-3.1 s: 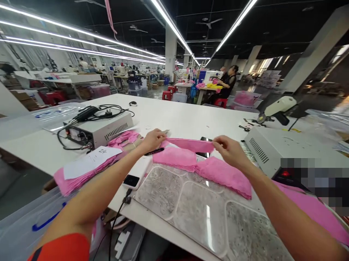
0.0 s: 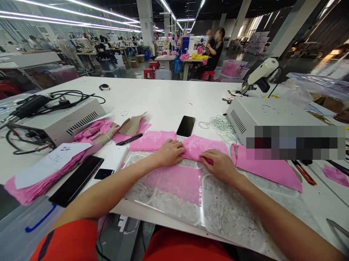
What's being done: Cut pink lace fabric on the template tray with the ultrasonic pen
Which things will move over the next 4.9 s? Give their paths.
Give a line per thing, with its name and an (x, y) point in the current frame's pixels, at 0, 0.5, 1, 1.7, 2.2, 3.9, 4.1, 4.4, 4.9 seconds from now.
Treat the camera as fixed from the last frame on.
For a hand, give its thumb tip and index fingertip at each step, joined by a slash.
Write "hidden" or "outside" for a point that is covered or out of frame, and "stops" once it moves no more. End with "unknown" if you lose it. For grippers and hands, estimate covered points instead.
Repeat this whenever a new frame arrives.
pink lace piece: (203, 147) (203, 147) (202, 146) (212, 145) (270, 166) (261, 201) stops
plain pink fabric panel: (267, 169) (267, 169) (267, 169) (267, 169) hidden (266, 159) (267, 160) (274, 162) (274, 194)
left hand: (183, 155)/(183, 154) (182, 154)/(182, 156) (182, 149)/(183, 153) (211, 153)/(202, 150) (231, 169)/(229, 170) (244, 158)/(244, 152) unknown
right hand: (202, 158)/(199, 158) (204, 158)/(199, 157) (197, 156)/(194, 153) (213, 131)/(213, 134) (307, 165)/(306, 170) (271, 167)/(265, 168) (271, 166)/(265, 166) (265, 169)/(263, 164) (294, 211)/(284, 207)

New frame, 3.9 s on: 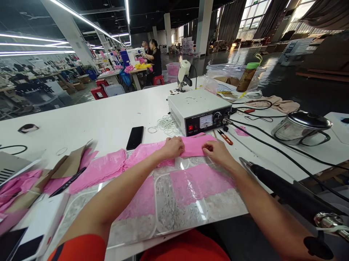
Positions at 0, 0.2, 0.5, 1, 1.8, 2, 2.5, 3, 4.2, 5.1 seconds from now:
plain pink fabric panel: (196, 145) (196, 145) (198, 146) (198, 175) (200, 182) (200, 183) (200, 180) (199, 181) (203, 179) (202, 178)
plain pink fabric panel: hidden hidden hidden (198, 178) (200, 185) (199, 186) (198, 183) (196, 184) (203, 181) (202, 181)
right hand: (205, 149)/(203, 151) (203, 148)/(201, 149) (200, 153)/(198, 149) (219, 178)/(213, 179) (223, 190)/(218, 190) (215, 194)/(209, 195) (184, 201)/(186, 208) (184, 201)/(186, 208) (184, 197)/(186, 203) (185, 197)/(187, 200)

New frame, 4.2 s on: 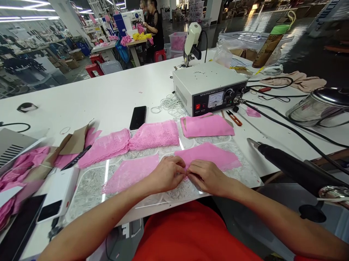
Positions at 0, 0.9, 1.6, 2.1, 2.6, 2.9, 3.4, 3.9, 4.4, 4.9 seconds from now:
plain pink fabric panel: (209, 156) (208, 156) (201, 155) (199, 155) (191, 163) (135, 163) (142, 177) (141, 176) (140, 174) (134, 164)
plain pink fabric panel: (210, 157) (210, 157) (199, 168) (199, 168) (199, 168) (199, 168) (199, 168) (199, 168) (190, 165) (199, 160)
left hand: (183, 175)/(187, 178) (180, 173)/(184, 178) (178, 170)/(181, 175) (178, 167)/(181, 172) (180, 169)/(183, 173) (129, 148)/(145, 167) (129, 172)/(126, 180) (124, 169)/(125, 175) (139, 180)/(146, 173) (168, 183)/(178, 175)
right hand: (188, 173)/(190, 177) (189, 172)/(191, 175) (207, 165)/(205, 167) (214, 160)/(211, 161) (208, 145)/(200, 144) (135, 168)/(132, 174) (163, 160)/(162, 162) (161, 157)/(160, 162) (191, 151)/(192, 154) (232, 163)/(225, 160)

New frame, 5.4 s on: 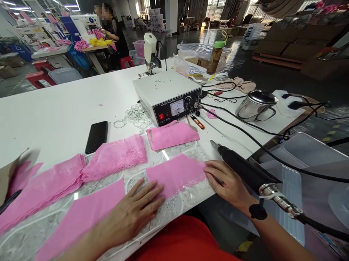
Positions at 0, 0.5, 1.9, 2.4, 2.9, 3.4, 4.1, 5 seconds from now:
black ultrasonic pen: (243, 168) (243, 168) (243, 171) (283, 164) (304, 179) (301, 178) (300, 180) (191, 211)
left hand: (153, 213)/(166, 199) (192, 189)/(200, 170) (191, 193)/(205, 182) (192, 194)/(204, 186) (194, 195)/(204, 187) (194, 195)/(205, 188) (188, 201)/(200, 186) (145, 205)/(163, 198)
right hand: (209, 173)/(203, 171) (214, 174)/(211, 170) (223, 165)/(239, 150) (271, 155)/(271, 146) (285, 167)/(274, 166) (284, 172)/(271, 165) (298, 182)/(283, 166) (194, 215)/(186, 195)

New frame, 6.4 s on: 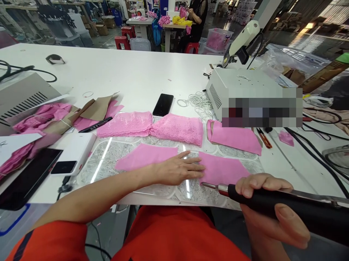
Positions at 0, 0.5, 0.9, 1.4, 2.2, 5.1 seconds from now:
black ultrasonic pen: (281, 206) (276, 205) (237, 195) (228, 191) (226, 187) hidden
left hand: (188, 175)/(202, 177) (163, 172)/(175, 168) (157, 182)/(169, 174) (156, 180)/(168, 175) (156, 182)/(168, 174) (140, 164)/(142, 165)
right hand: (282, 206)/(266, 188) (283, 209)/(266, 189) (238, 197)/(227, 179) (223, 191)/(214, 177) (222, 188)/(214, 174) unknown

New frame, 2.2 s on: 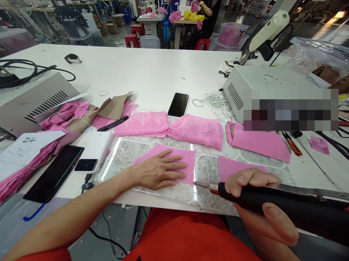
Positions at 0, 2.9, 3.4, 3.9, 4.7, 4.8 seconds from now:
black ultrasonic pen: (275, 204) hidden hidden (220, 183) (172, 176) (172, 175)
left hand: (174, 185)/(186, 177) (158, 166)/(159, 166) (157, 164)/(158, 164) (136, 170)/(154, 172) (139, 171)/(156, 172) (139, 171)/(156, 172)

